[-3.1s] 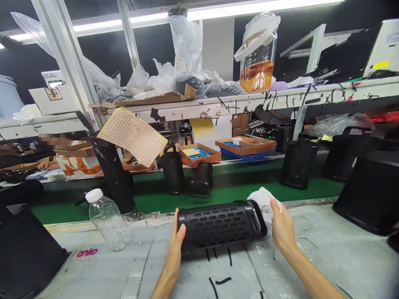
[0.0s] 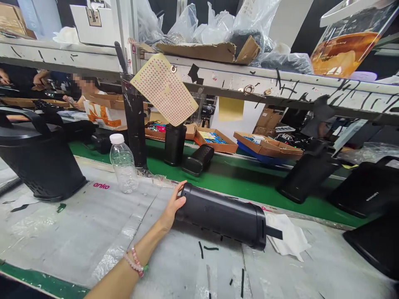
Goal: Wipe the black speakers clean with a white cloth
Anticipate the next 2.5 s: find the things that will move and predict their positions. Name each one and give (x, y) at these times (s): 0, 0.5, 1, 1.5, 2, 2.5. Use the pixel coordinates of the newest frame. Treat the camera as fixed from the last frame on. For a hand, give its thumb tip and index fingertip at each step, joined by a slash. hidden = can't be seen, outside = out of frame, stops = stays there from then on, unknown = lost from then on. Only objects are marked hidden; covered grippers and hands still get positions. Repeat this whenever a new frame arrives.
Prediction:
left hand: (184, 196)/(187, 183) (184, 195)/(187, 182) (183, 191)/(186, 181) (196, 213)/(190, 181) (190, 193)/(187, 181) (188, 190)/(188, 181)

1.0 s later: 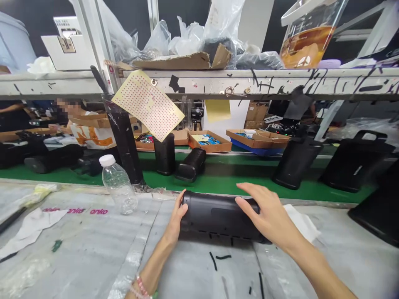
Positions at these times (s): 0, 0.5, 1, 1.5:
left hand: (183, 202)/(185, 191) (199, 224)/(188, 190) (190, 203)/(186, 191) (188, 201)/(186, 191)
right hand: (239, 197)/(238, 191) (247, 201)/(245, 198) (244, 212)/(239, 202) (211, 238)/(202, 229)

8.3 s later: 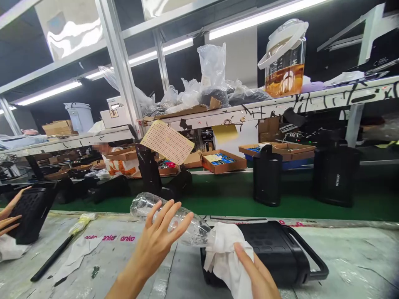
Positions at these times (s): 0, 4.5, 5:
black portable speaker: (262, 253) hidden outside
white cloth: (229, 256) (276, 254) (241, 280)
clear plastic bottle with white cap: (171, 219) (159, 212) (159, 212)
right hand: (235, 241)/(229, 240) (295, 272)/(276, 260) (270, 298)/(245, 277)

